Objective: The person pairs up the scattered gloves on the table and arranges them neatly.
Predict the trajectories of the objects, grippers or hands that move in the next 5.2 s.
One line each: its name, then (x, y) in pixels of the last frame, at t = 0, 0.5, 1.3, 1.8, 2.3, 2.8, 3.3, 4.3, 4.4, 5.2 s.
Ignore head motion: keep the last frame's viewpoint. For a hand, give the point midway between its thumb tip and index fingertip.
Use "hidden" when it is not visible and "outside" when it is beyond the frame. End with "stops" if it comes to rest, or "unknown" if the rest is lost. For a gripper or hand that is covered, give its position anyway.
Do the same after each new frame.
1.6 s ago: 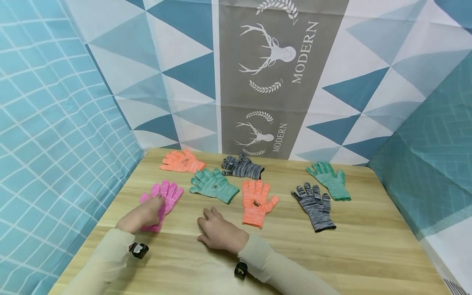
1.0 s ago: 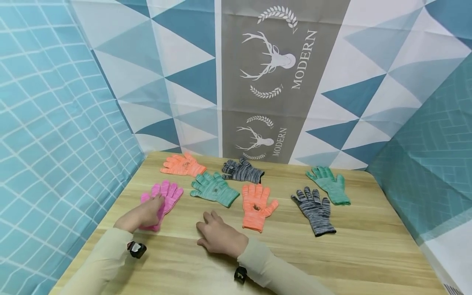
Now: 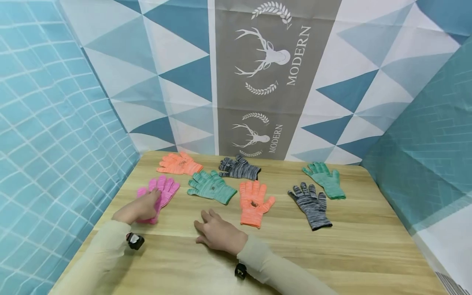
orange knit glove with a stain: (181, 165) (181, 165) (181, 165) (181, 165) (181, 165) (184, 163) (184, 163) (184, 155) (183, 150) (177, 156)
left hand: (151, 206) (150, 204) (164, 191) (174, 186) (175, 177) (176, 170) (178, 166) (174, 154) (174, 150) (167, 152)
right hand: (189, 234) (190, 234) (201, 228) (230, 221) (247, 215) (254, 214) (261, 215) (268, 217) (269, 216) (271, 212)

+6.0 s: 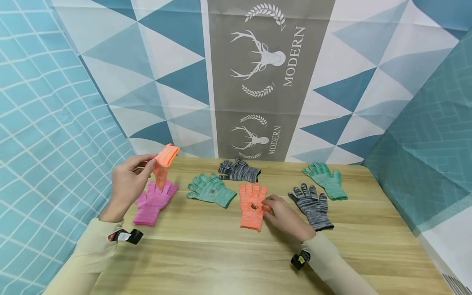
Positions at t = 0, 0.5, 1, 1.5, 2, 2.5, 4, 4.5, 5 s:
orange knit glove with a stain: (164, 163) (160, 164) (168, 165) (178, 169) (208, 183) (240, 217) (241, 238) stops
orange knit glove with a hole: (253, 206) (252, 206) (249, 212) (239, 232) (236, 236) (248, 239) stops
left hand: (148, 158) (144, 159) (151, 161) (164, 166) (195, 179) (226, 211) (236, 274) (239, 272) (240, 273)
right hand: (257, 210) (251, 212) (248, 216) (239, 237) (239, 233) (249, 212) (257, 227) (258, 218) (260, 225)

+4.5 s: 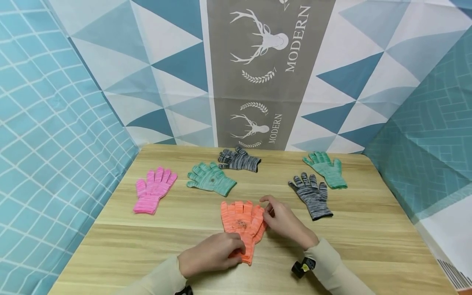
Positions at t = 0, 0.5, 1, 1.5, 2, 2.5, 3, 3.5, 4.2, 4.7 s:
orange knit glove with a stain: (242, 227) (242, 226) (243, 228) (244, 229) (245, 230) (246, 230) (247, 231) stops
left hand: (239, 260) (240, 261) (245, 261) (248, 267) (248, 270) (252, 272) stops
right hand: (258, 208) (260, 215) (259, 214) (257, 215) (261, 223) (258, 218) (245, 211) (257, 214) (245, 208) (251, 209)

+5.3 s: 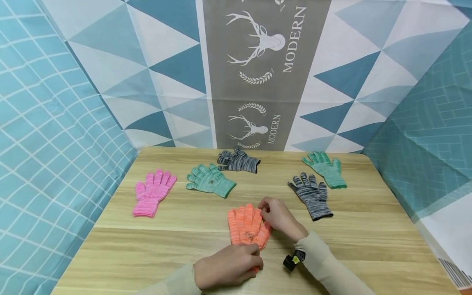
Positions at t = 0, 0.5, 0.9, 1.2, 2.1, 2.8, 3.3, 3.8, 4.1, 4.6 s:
left hand: (256, 276) (256, 274) (256, 274) (240, 241) (230, 222) (231, 217) (235, 211) (234, 216) (233, 217) (249, 236)
right hand: (255, 212) (235, 214) (238, 215) (247, 211) (262, 211) (257, 212) (243, 206) (241, 206) (252, 204) (263, 224)

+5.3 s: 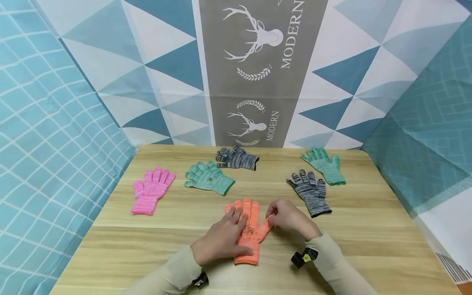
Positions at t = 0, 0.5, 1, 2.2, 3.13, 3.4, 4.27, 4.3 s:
right hand: (265, 224) (250, 206) (256, 209) (246, 210) (240, 241) (239, 244) (236, 240) (237, 240)

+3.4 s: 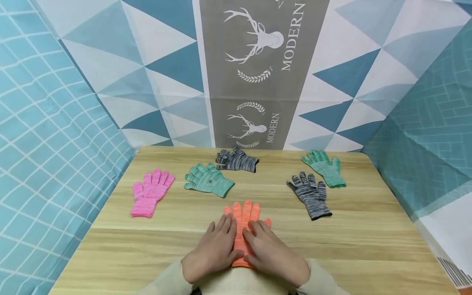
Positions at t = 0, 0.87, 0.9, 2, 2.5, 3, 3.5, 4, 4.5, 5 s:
orange knit glove with a stain: (243, 233) (245, 226) (244, 226) (254, 218) (257, 212) (259, 212) (260, 212) (261, 210) (262, 206) (267, 198)
left hand: (236, 239) (239, 237) (239, 237) (248, 225) unknown
right hand: (238, 247) (236, 243) (236, 243) (246, 225) (253, 221) (262, 202) (270, 191) (267, 206) (261, 217) (264, 208)

